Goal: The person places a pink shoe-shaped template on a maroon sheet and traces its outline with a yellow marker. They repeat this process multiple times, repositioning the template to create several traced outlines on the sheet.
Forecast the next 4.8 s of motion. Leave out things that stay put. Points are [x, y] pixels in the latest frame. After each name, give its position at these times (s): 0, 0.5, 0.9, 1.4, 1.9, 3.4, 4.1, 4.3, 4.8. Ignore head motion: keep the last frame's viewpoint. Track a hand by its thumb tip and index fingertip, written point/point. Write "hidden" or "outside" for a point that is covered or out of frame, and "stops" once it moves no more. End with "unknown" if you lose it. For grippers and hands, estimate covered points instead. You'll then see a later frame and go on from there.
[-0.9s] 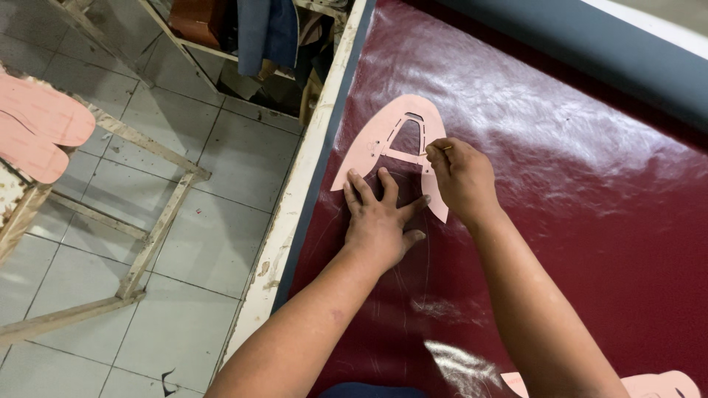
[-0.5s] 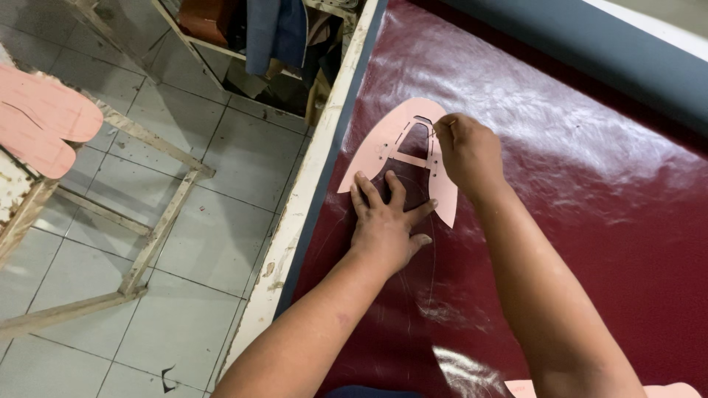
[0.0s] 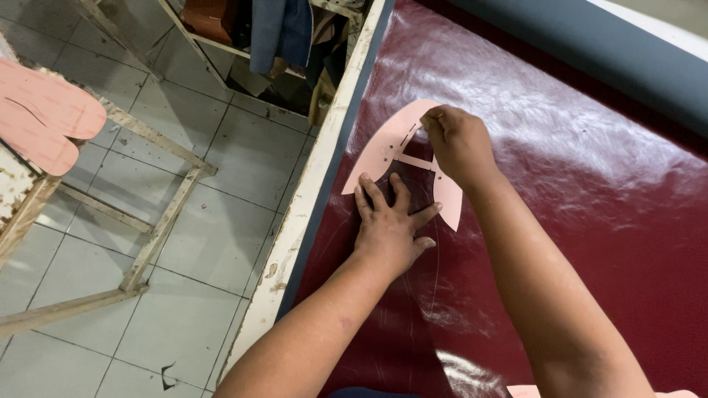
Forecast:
thin yellow marker: [437, 118] [459, 130] [471, 149] [472, 151] [473, 151] [424, 157] [389, 172] [364, 192] [430, 139]
left hand: [432, 243]/[438, 203] [433, 243]/[438, 203] [367, 168]/[365, 129] [366, 176]/[379, 153] stops
right hand: [424, 119]/[427, 116] [453, 146]/[460, 128] [442, 168]/[458, 140] [443, 170]/[461, 142] [443, 169]/[460, 143] [414, 157]/[412, 155] [384, 179]/[386, 174] [364, 202]/[363, 195] [422, 139]/[425, 138]

